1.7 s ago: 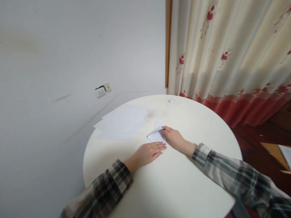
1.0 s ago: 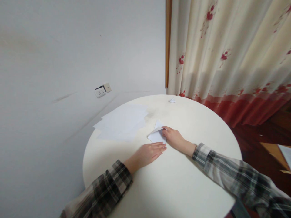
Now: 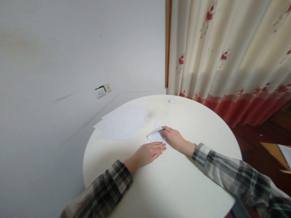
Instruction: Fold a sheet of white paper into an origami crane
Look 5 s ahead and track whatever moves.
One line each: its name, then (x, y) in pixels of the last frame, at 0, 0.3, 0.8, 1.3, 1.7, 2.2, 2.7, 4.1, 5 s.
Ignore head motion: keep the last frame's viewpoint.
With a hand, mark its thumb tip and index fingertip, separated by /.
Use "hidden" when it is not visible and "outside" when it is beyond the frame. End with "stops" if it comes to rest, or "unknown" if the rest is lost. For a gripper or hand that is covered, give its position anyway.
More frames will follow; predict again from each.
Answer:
left hand: (162, 153)/(167, 150) (162, 153)/(167, 150) (162, 153)/(166, 150) (162, 153)/(166, 151) (162, 149)/(167, 144) (164, 146)/(167, 145) (165, 143)/(168, 144) (164, 158)/(170, 144) (163, 144)/(166, 142)

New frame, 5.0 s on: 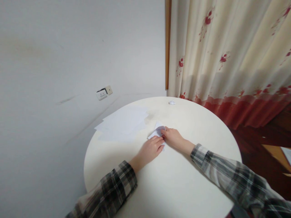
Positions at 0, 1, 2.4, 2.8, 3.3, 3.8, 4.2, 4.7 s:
left hand: (163, 145)/(166, 143) (161, 141)/(160, 137) (164, 134)/(165, 133) (157, 141)/(160, 138) (161, 147)/(166, 144) stops
right hand: (163, 137)/(163, 136) (163, 139)/(163, 131) (163, 138)/(163, 131) (163, 139)/(163, 131) (163, 136)/(165, 130) (162, 138)/(160, 137) stops

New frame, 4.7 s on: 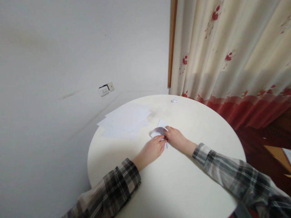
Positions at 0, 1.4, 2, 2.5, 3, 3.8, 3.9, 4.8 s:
left hand: (163, 145)/(168, 142) (164, 145)/(169, 143) (161, 145)/(167, 138) (164, 147)/(169, 141) (165, 148)/(169, 141) (164, 153)/(170, 146) (165, 154)/(171, 147) (166, 151)/(171, 147)
right hand: (167, 136)/(165, 134) (167, 135)/(164, 133) (169, 134)/(167, 128) (168, 134)/(165, 130) (169, 133)/(167, 131) (165, 138)/(162, 133) (164, 139)/(163, 134) (162, 133)/(159, 128)

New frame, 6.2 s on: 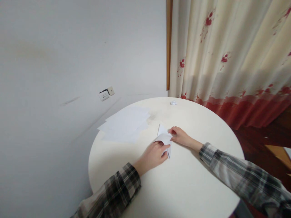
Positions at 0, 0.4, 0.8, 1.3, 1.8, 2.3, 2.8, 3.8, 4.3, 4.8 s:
left hand: (166, 153)/(171, 148) (166, 153)/(170, 145) (168, 152)/(173, 140) (167, 158)/(173, 147) (172, 168)/(175, 154) (175, 174)/(177, 160) (174, 162)/(177, 154) (172, 153)/(175, 148) stops
right hand: (170, 139)/(170, 134) (170, 139)/(171, 134) (171, 138)/(171, 133) (170, 138)/(172, 133) (170, 138)/(172, 133) (171, 138)/(172, 133) (171, 137)/(171, 133) (167, 134)/(165, 131) (167, 131)/(164, 130) (167, 130)/(163, 129)

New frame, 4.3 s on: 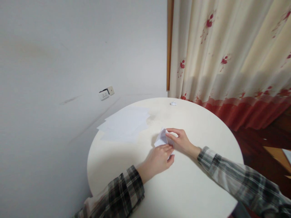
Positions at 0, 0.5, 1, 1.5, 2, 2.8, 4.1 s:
folded white origami paper: (162, 139) (163, 140) (163, 140) (164, 141) (167, 145) (167, 148) (167, 148)
left hand: (173, 156)/(175, 151) (174, 156)/(176, 152) (173, 156)/(176, 151) (171, 157)/(175, 151) (163, 143)/(168, 136) (167, 142)/(170, 142) (168, 143)/(171, 140)
right hand: (167, 134)/(164, 133) (167, 134)/(163, 132) (165, 137)/(163, 133) (167, 144)/(163, 136) stops

